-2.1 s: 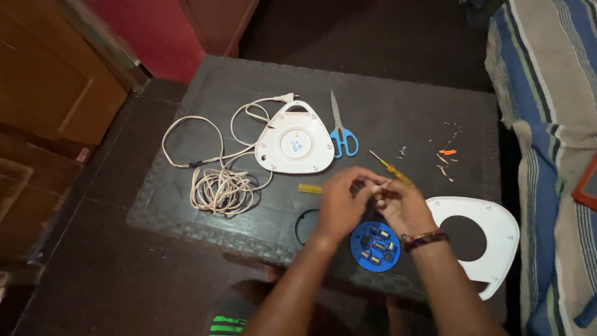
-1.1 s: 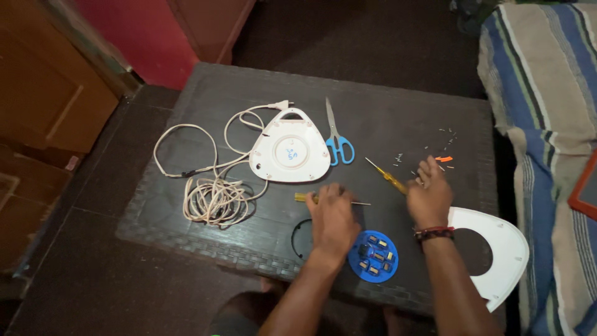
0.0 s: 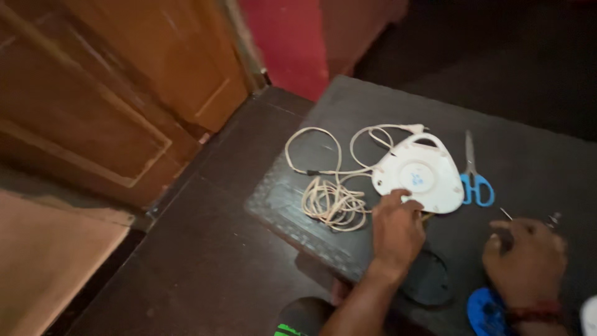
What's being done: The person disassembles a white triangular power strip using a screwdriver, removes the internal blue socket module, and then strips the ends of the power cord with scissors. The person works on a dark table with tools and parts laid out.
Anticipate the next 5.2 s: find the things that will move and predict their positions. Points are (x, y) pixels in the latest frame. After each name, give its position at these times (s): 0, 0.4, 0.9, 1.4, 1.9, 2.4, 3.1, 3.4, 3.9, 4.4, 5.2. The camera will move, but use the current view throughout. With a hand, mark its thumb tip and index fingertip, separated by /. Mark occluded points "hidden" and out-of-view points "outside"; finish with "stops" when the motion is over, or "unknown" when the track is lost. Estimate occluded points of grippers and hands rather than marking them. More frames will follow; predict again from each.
white power cord: (333, 201) (331, 202) (336, 193) (335, 199) (377, 250) (421, 260) (357, 222) (329, 224) (343, 241) (385, 257) (346, 232)
left hand: (419, 217)/(420, 204) (346, 212)/(318, 202) (304, 185)/(309, 177) (262, 197)/(307, 180) (344, 223)/(349, 206) (346, 274)/(360, 260) (306, 230)/(313, 221) (328, 244)/(324, 221) (345, 277)/(332, 218) (299, 229)/(252, 205) (326, 238)/(345, 231)
right hand: (496, 241)/(499, 231) (390, 250)/(390, 225) (359, 235)/(359, 226) outside/(566, 201) (397, 289)/(423, 245) (410, 246)/(403, 239) (407, 189)/(404, 179) (383, 215)/(402, 205) (364, 230)/(361, 227) (479, 234)/(474, 225) (322, 273)/(318, 259)

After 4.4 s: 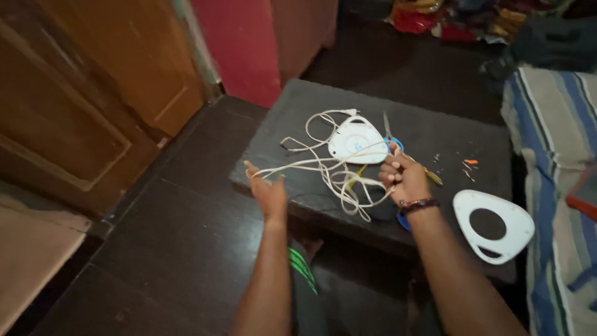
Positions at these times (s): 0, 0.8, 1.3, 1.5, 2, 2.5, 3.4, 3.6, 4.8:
white power cord: (343, 177) (316, 170) (300, 176) (296, 174) (319, 157) (312, 198) (305, 180) (305, 178) (292, 165)
left hand: (282, 174)/(246, 160) (301, 185)/(312, 182) (290, 180)/(296, 177) (267, 179)/(270, 172) (275, 139)/(262, 126) (389, 230)/(387, 189) (309, 204)/(318, 207) (299, 201)/(308, 202) (285, 170)/(289, 171)
right hand: (394, 152)/(390, 147) (305, 188)/(301, 181) (328, 181)/(328, 165) (355, 159)/(352, 158) (559, 241)/(552, 233) (469, 267)/(457, 263) (391, 218)/(388, 213) (370, 217)/(364, 209) (530, 231)/(533, 226)

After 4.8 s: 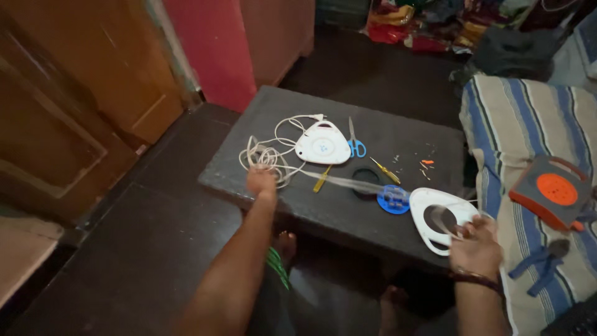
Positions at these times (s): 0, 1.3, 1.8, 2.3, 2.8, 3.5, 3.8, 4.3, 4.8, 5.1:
white power cord: (269, 159) (282, 174) (293, 179) (292, 176) (287, 174) (286, 165) (281, 169) (286, 169) stops
left hand: (264, 165)/(268, 166) (355, 217)/(362, 204) (388, 258)/(389, 264) (385, 250)/(388, 258) (378, 234)/(379, 238) (314, 180)/(317, 180) (345, 196)/(348, 200) (382, 247)/(381, 224) (379, 213)/(387, 207) (371, 214)/(370, 208)
right hand: (480, 220)/(483, 216) (384, 247)/(373, 236) (398, 258)/(391, 253) (404, 253)/(397, 254) (393, 242)/(381, 244) (385, 208)/(380, 213) (392, 218)/(384, 214) (404, 215)/(397, 213) (416, 223)/(410, 220) (418, 223)/(409, 219)

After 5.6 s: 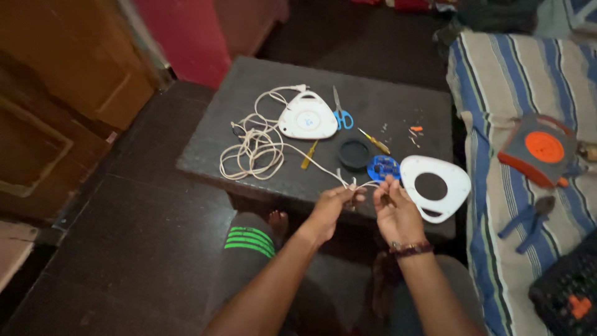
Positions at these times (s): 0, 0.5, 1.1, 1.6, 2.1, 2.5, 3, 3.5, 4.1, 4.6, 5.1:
white power cord: (256, 150) (251, 144) (257, 143) (256, 141) (254, 144) (259, 153) (267, 159) (262, 158) (257, 143) (270, 136) (267, 166)
blue-handled scissors: (340, 112) (340, 112) (344, 107) (342, 108) (373, 140) (400, 244) (386, 253) (401, 194) (430, 131) (415, 209) (402, 217)
left hand: (352, 186)/(362, 191) (303, 145)/(312, 151) (300, 155)/(305, 154) (304, 152)/(307, 146) (320, 156)/(326, 161) (355, 181)/(359, 168) (372, 208)/(363, 173) (387, 164)/(384, 127) (386, 103)/(384, 88) (332, 167)/(348, 171) (359, 244)/(361, 244)
right hand: (397, 183)/(389, 180) (358, 162)/(355, 159) (345, 115)/(359, 119) (338, 123)/(358, 119) (372, 162)/(373, 169) (381, 256)/(387, 272) (378, 268)/(401, 290) (397, 193)/(402, 226) (420, 130)/(418, 158) (379, 215)/(377, 216) (383, 230)/(380, 224)

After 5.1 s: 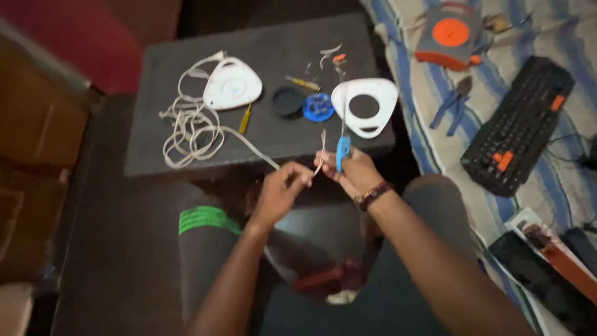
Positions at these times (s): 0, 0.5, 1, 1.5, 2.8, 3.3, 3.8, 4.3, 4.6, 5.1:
white power cord: (194, 133) (196, 109) (185, 119) (194, 128) (198, 124) stops
blue-handled scissors: (343, 138) (346, 135) (333, 155) (319, 183) (331, 72) (338, 68) stops
left hand: (306, 175)/(309, 175) (329, 156)/(329, 145) (288, 147)/(291, 151) (297, 157)/(298, 159) (318, 65)/(316, 65) (323, 55)/(327, 61) (327, 57)/(329, 62) (322, 58)/(327, 61) (323, 52)/(327, 62) (324, 52)/(330, 59)
right hand: (328, 155)/(326, 151) (331, 155)/(335, 149) (327, 159)/(341, 191) (310, 194)/(344, 205) (322, 72)/(342, 99) (330, 65)/(345, 97) stops

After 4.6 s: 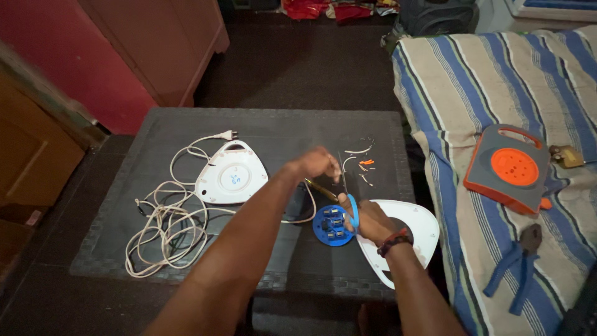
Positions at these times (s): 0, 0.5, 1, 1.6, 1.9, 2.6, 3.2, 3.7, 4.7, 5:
white power cord: (171, 229) (171, 229) (164, 222) (136, 277) (137, 281) (141, 265) (142, 256) (148, 248) (148, 257) (152, 254)
blue-handled scissors: (349, 196) (350, 195) (379, 180) (329, 310) (360, 334) (376, 310) (353, 321) outside stops
left hand: (334, 165)/(338, 176) (336, 165)/(341, 174) (339, 161)/(342, 161) (275, 319)/(269, 299) outside/(293, 328) (322, 326)/(327, 319) (303, 312)/(308, 302) (290, 289)/(291, 282) (299, 297)/(300, 291) (299, 294)/(298, 288)
right hand: (342, 193)/(355, 232) (343, 194)/(355, 230) (362, 182)/(354, 206) (296, 325)/(320, 306) outside/(342, 332) (341, 320)/(361, 306) (339, 323)/outside outside outside outside

